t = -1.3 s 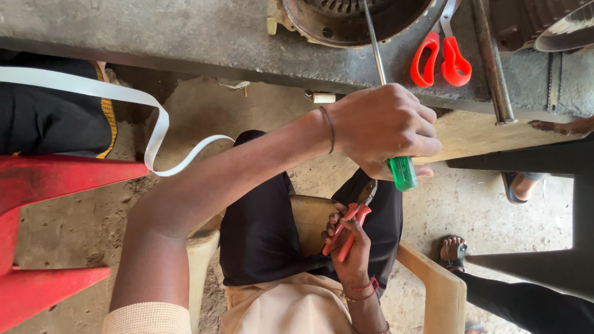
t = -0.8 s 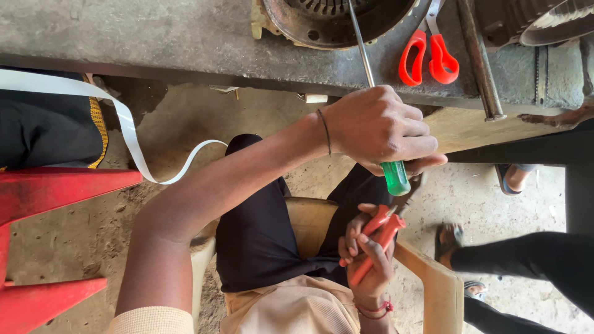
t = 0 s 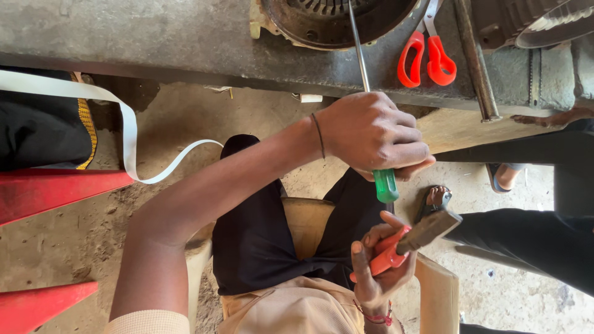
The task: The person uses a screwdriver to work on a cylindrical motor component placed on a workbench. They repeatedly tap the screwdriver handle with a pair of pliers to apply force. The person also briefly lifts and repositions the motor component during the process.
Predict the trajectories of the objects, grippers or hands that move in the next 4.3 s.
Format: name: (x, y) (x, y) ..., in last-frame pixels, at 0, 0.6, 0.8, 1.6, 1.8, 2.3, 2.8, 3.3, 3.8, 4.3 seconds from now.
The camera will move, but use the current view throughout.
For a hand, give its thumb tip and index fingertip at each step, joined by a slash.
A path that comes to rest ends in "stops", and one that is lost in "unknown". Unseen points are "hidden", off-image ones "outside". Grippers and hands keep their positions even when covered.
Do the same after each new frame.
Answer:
green-handled screwdriver: (368, 93) (354, 83) (367, 126) (357, 94) (359, 93) (355, 139) (452, 174) (377, 132) (381, 95) (382, 91)
red-handled pliers: (404, 244) (375, 214) (387, 257) (401, 272) (406, 289) (374, 247) (488, 293) (404, 248) (397, 252) (398, 201)
left hand: (429, 161)/(404, 153) (414, 149)/(400, 142) (412, 197)/(395, 187) (403, 166)/(397, 158) (409, 164)/(394, 156) (399, 214)/(387, 203) (486, 269)/(459, 243) (434, 204)/(404, 192) (434, 163)/(417, 152) (433, 157)/(415, 147)
right hand: (355, 242)/(386, 217) (356, 195)/(374, 204) (349, 224)/(368, 233) (360, 230)/(383, 237) (365, 236)/(390, 248) (349, 234)/(370, 236) (463, 272)/(486, 274) (380, 237)/(396, 228) (372, 240)/(385, 234) (391, 186)/(398, 193)

